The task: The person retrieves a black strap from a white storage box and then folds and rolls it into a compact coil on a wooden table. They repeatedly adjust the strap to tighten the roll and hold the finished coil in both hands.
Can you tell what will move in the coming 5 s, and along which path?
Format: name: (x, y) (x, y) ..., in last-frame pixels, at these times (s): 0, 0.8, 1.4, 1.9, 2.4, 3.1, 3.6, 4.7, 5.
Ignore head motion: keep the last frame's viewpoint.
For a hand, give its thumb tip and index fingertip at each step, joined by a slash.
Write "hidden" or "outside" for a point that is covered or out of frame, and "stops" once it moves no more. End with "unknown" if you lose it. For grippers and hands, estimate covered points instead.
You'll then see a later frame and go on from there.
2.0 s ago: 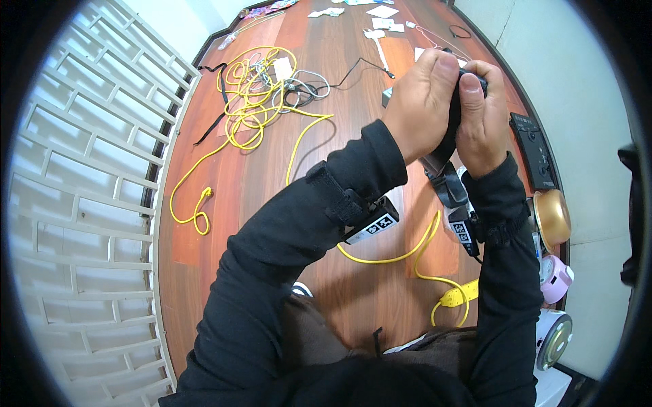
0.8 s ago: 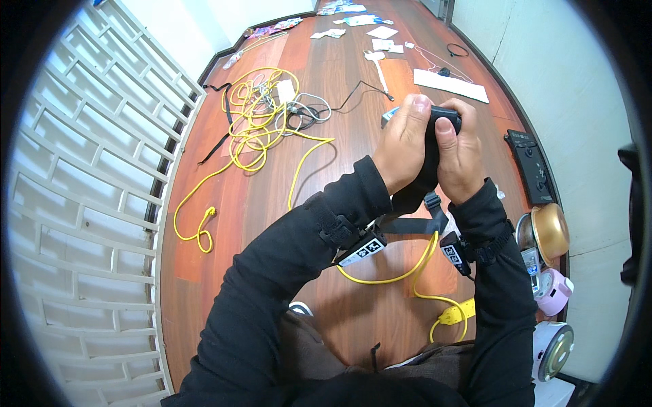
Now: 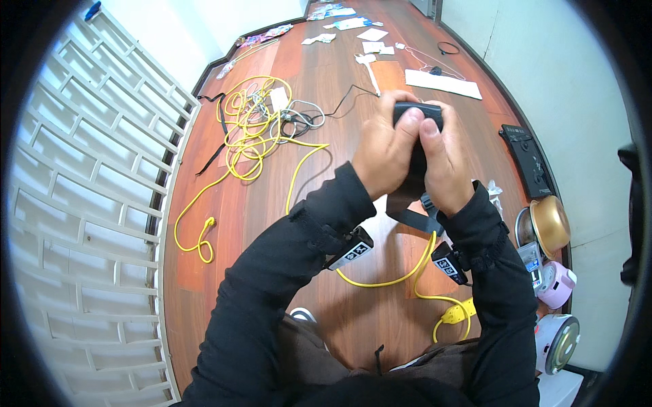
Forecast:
black strap: (418, 127) (448, 150) (424, 135) (429, 131) (429, 126) (420, 125) (428, 134) (425, 123) (423, 123)
left hand: (417, 111)/(412, 98) (450, 135)/(436, 121) (436, 128)/(420, 104) (449, 134)/(421, 107) (422, 126)/(419, 112) (416, 121)/(411, 98) (413, 106)/(414, 96) (422, 122)/(416, 98) (427, 122)/(432, 121)
right hand: (438, 122)/(422, 112) (493, 92)/(435, 88) (456, 104)/(421, 110) (457, 114)/(437, 112) (440, 116)/(433, 104) (431, 112)/(421, 104) (436, 114)/(424, 101) (439, 114)/(427, 91) (434, 119)/(429, 97)

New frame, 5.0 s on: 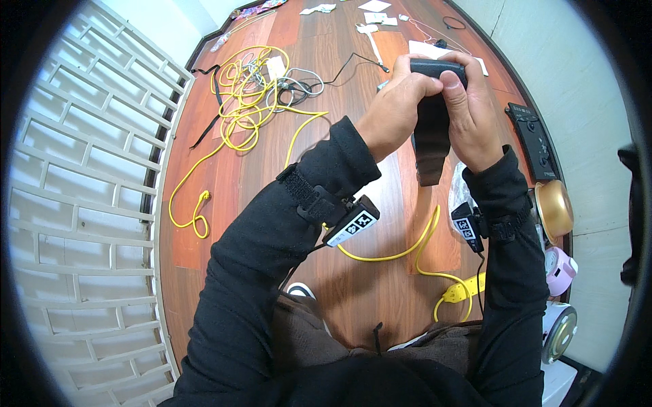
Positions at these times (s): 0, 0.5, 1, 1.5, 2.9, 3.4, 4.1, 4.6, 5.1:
black strap: (436, 83) (437, 87) (436, 79) (436, 78) (441, 80) (445, 82) (438, 109) (448, 98) (440, 97)
left hand: (441, 83)/(446, 83) (438, 73)/(427, 60) (435, 69)/(421, 51) (438, 69)/(435, 63) (437, 68)/(442, 64) (430, 61)/(433, 56) (436, 73)/(441, 44) (435, 71)/(432, 35) (438, 79)/(419, 31)
right hand: (451, 78)/(442, 57) (467, 79)/(437, 55) (449, 80)/(443, 52) (440, 88)/(441, 51) (453, 85)/(449, 52) (441, 89)/(439, 53) (443, 65)/(422, 57) (453, 69)/(429, 65) (454, 69)/(425, 64)

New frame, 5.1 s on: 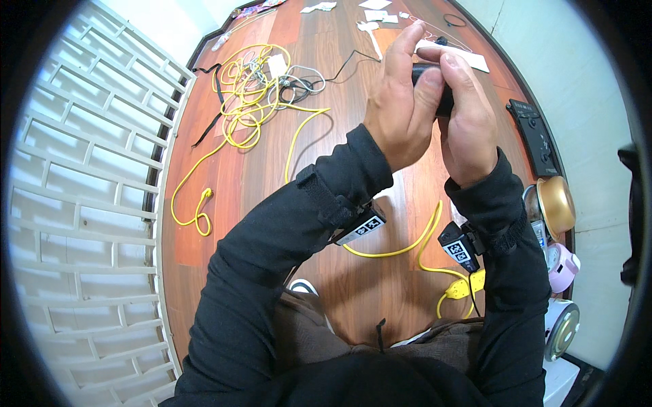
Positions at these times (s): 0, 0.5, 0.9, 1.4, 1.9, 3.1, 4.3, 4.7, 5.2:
black strap: (440, 90) (436, 95) (430, 117) (426, 75) (430, 90) (453, 83) (439, 114) (440, 124) (419, 119)
left hand: (438, 71)/(418, 26) (421, 48)/(432, 45) (437, 80)/(438, 46) (423, 56)/(417, 33) (423, 61)/(409, 36) (430, 65)/(434, 52) (436, 135)/(446, 88) (427, 138)/(447, 86) (411, 55)/(434, 66)
right hand: (453, 61)/(425, 58) (442, 74)/(429, 60) (441, 66)/(415, 68) (444, 68)/(416, 52) (440, 64)/(414, 59) (459, 72)/(443, 53) (457, 75)/(418, 60) (442, 93)/(414, 81) (434, 103)/(407, 64)

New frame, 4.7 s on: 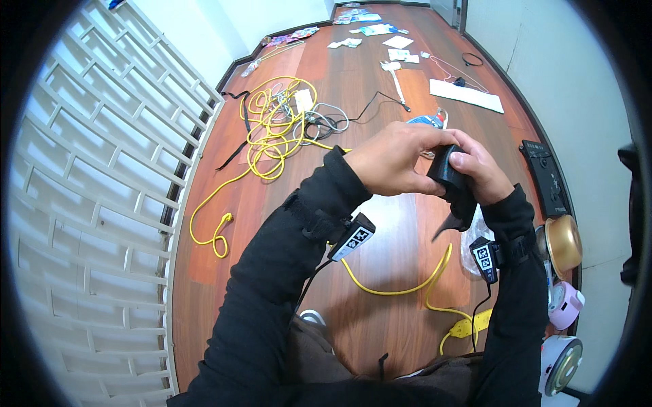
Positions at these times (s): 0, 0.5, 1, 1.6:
black strap: (451, 178) (433, 175) (418, 202) (420, 185)
left hand: (439, 191)/(460, 143) (430, 119)/(449, 126) (442, 195)/(436, 148) (433, 128)/(431, 126)
right hand: (455, 152)/(431, 135) (447, 163)/(426, 120) (406, 164)/(398, 156) (418, 148)/(408, 133)

